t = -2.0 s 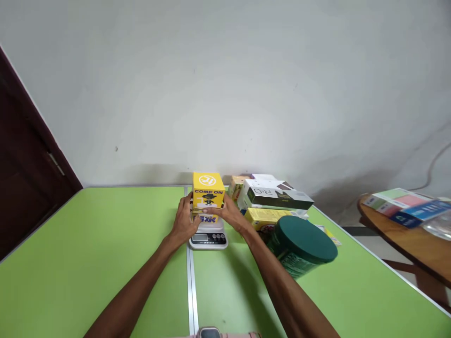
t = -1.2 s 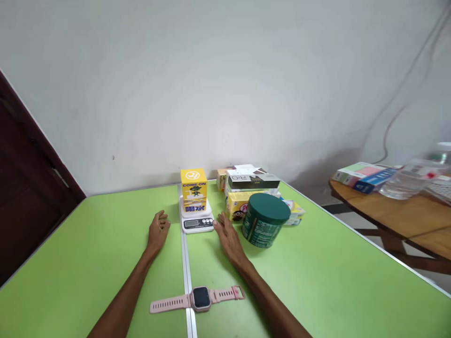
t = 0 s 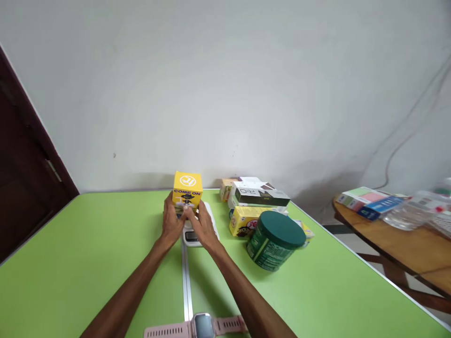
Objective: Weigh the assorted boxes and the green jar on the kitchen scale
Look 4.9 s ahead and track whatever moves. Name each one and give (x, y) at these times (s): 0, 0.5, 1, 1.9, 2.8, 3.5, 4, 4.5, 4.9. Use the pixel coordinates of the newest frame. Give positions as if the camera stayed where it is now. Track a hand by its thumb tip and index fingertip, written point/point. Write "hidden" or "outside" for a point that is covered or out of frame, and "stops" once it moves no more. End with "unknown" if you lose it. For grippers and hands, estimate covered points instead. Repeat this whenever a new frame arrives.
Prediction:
upright yellow "COME ON" box: (187, 191) (153, 193) (153, 186) stops
green jar: (275, 240) (275, 240) (275, 240) (277, 239) (201, 202) (196, 201) (196, 201) (197, 200) (180, 195)
right hand: (186, 208)/(188, 198) (149, 205)/(159, 193) (187, 244)/(188, 221) (304, 248)/(279, 234) (215, 208)/(207, 205) (226, 231)/(222, 223) (233, 236)/(225, 233) (213, 213)/(212, 203) (188, 207)/(191, 195)

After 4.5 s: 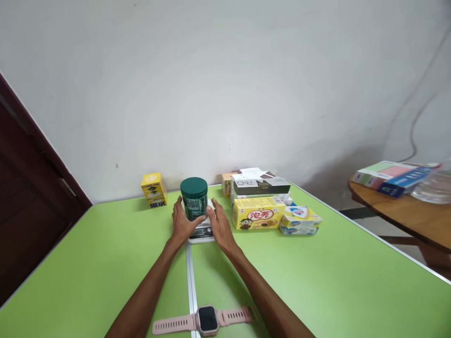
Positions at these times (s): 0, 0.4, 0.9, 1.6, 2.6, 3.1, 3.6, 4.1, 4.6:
green jar: (195, 198) (176, 194) (132, 203) (135, 193) stops
yellow snack box with red lettering: (259, 213) (259, 213) (259, 213) (259, 213) (259, 213) (257, 207) (251, 212) (203, 198) (199, 204)
left hand: (202, 216)/(183, 198) (187, 210)/(172, 198) (143, 212)/(129, 208) (148, 204)/(130, 198) (253, 230)/(234, 207) (259, 214)/(242, 198) (251, 219)/(233, 205) (200, 205)/(189, 195) (178, 218)/(169, 211)
right hand: (208, 208)/(210, 199) (183, 204)/(187, 193) (155, 210)/(167, 202) (159, 214)/(166, 201) (278, 223)/(282, 213) (269, 219)/(279, 211) (276, 222)/(275, 215) (220, 208)/(223, 198) (230, 220)/(230, 214)

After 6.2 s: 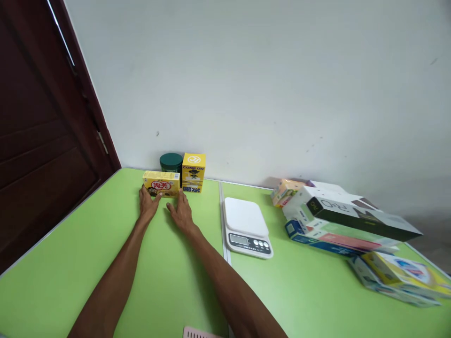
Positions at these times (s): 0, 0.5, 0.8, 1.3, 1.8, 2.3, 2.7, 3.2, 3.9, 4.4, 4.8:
stacked pair of small soap boxes: (402, 278) (402, 278) (402, 278) (402, 278) (393, 275) (390, 322) (354, 296) (246, 208) (243, 210) (243, 210) (248, 212)
right hand: (167, 204)/(178, 189) (166, 235)/(175, 210) (263, 300)/(241, 263) outside outside/(424, 277) outside/(431, 328) outside/(385, 303) (256, 226)/(259, 210) (305, 244)/(285, 230) (261, 227)/(267, 200) (253, 224)/(257, 213)

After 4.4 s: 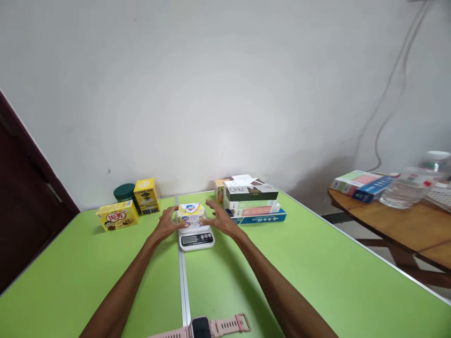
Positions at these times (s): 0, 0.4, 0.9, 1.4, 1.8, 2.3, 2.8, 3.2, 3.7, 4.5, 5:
stacked pair of small soap boxes: (190, 214) (191, 215) (146, 223) (149, 214) stops
long black and white RiO box: (251, 192) (251, 192) (251, 192) (251, 192) (251, 192) (251, 192) (253, 188) (253, 194) (250, 195) (194, 221) (194, 223)
left hand: (187, 226)/(179, 209) (187, 226)/(182, 214) (146, 233)/(144, 220) (153, 229)/(151, 224) (154, 226)/(150, 223) (155, 223)/(151, 222) (238, 190)/(225, 186) (240, 187)/(236, 187) (236, 194)/(228, 188) (181, 227)/(173, 218) (168, 229)/(164, 220)
right hand: (199, 223)/(204, 201) (193, 223)/(197, 214) (153, 231)/(153, 219) (152, 222)/(154, 211) (159, 223)/(159, 204) (287, 216)/(291, 210) (290, 199)/(280, 199) (301, 206)/(285, 208) (276, 197)/(273, 187) (209, 222)/(212, 211) (223, 224)/(218, 218)

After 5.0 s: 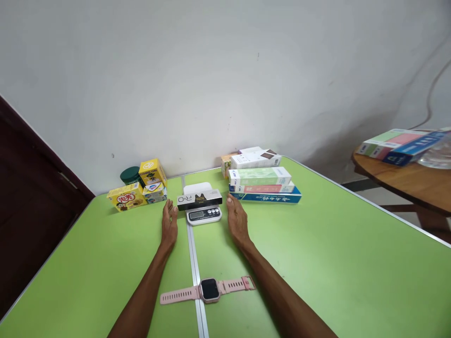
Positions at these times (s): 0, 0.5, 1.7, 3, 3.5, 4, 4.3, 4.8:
long black and white RiO box: (199, 199) (170, 200) (131, 213) stops
light green toothpaste box: (259, 177) (259, 177) (259, 177) (194, 194) (195, 195) (196, 199) (152, 197) (122, 208)
left hand: (175, 207)/(171, 199) (155, 212)/(153, 203) (154, 206)/(142, 197) (180, 198)/(177, 195) unknown
right hand: (229, 198)/(225, 193) (188, 206)/(189, 196) (284, 189)/(292, 176) (213, 197)/(212, 189) (225, 196)/(219, 195) (213, 204)/(214, 194) (170, 201)/(172, 190) (132, 207)/(136, 200)

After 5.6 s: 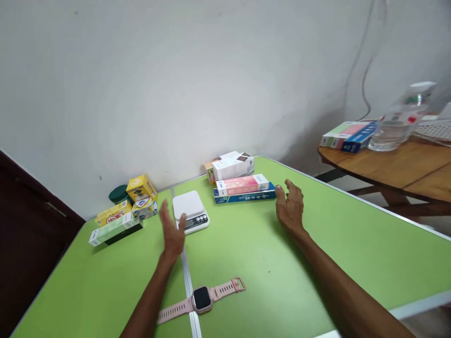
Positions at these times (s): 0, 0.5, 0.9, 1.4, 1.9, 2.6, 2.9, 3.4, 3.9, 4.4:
pink toothpaste box: (242, 185) (243, 183) (208, 189) (185, 204) (185, 205) (127, 218) (106, 227) (110, 223) stops
left hand: (181, 212)/(165, 200) (230, 185)/(219, 180) (188, 196)/(182, 188) (164, 213)/(160, 208) (162, 218)/(157, 212) (113, 234)/(107, 228) (102, 236)/(87, 236) (106, 231)/(91, 230) (109, 234)/(86, 234) (225, 206)/(209, 194)
right hand: (276, 185)/(279, 178) (268, 183)/(264, 177) (231, 194)/(229, 182) (203, 203)/(205, 195) (208, 202)/(206, 199) (144, 217)/(149, 205) (116, 227)/(123, 215) (118, 226)/(126, 211) (182, 217)/(181, 205) (277, 186)/(281, 184)

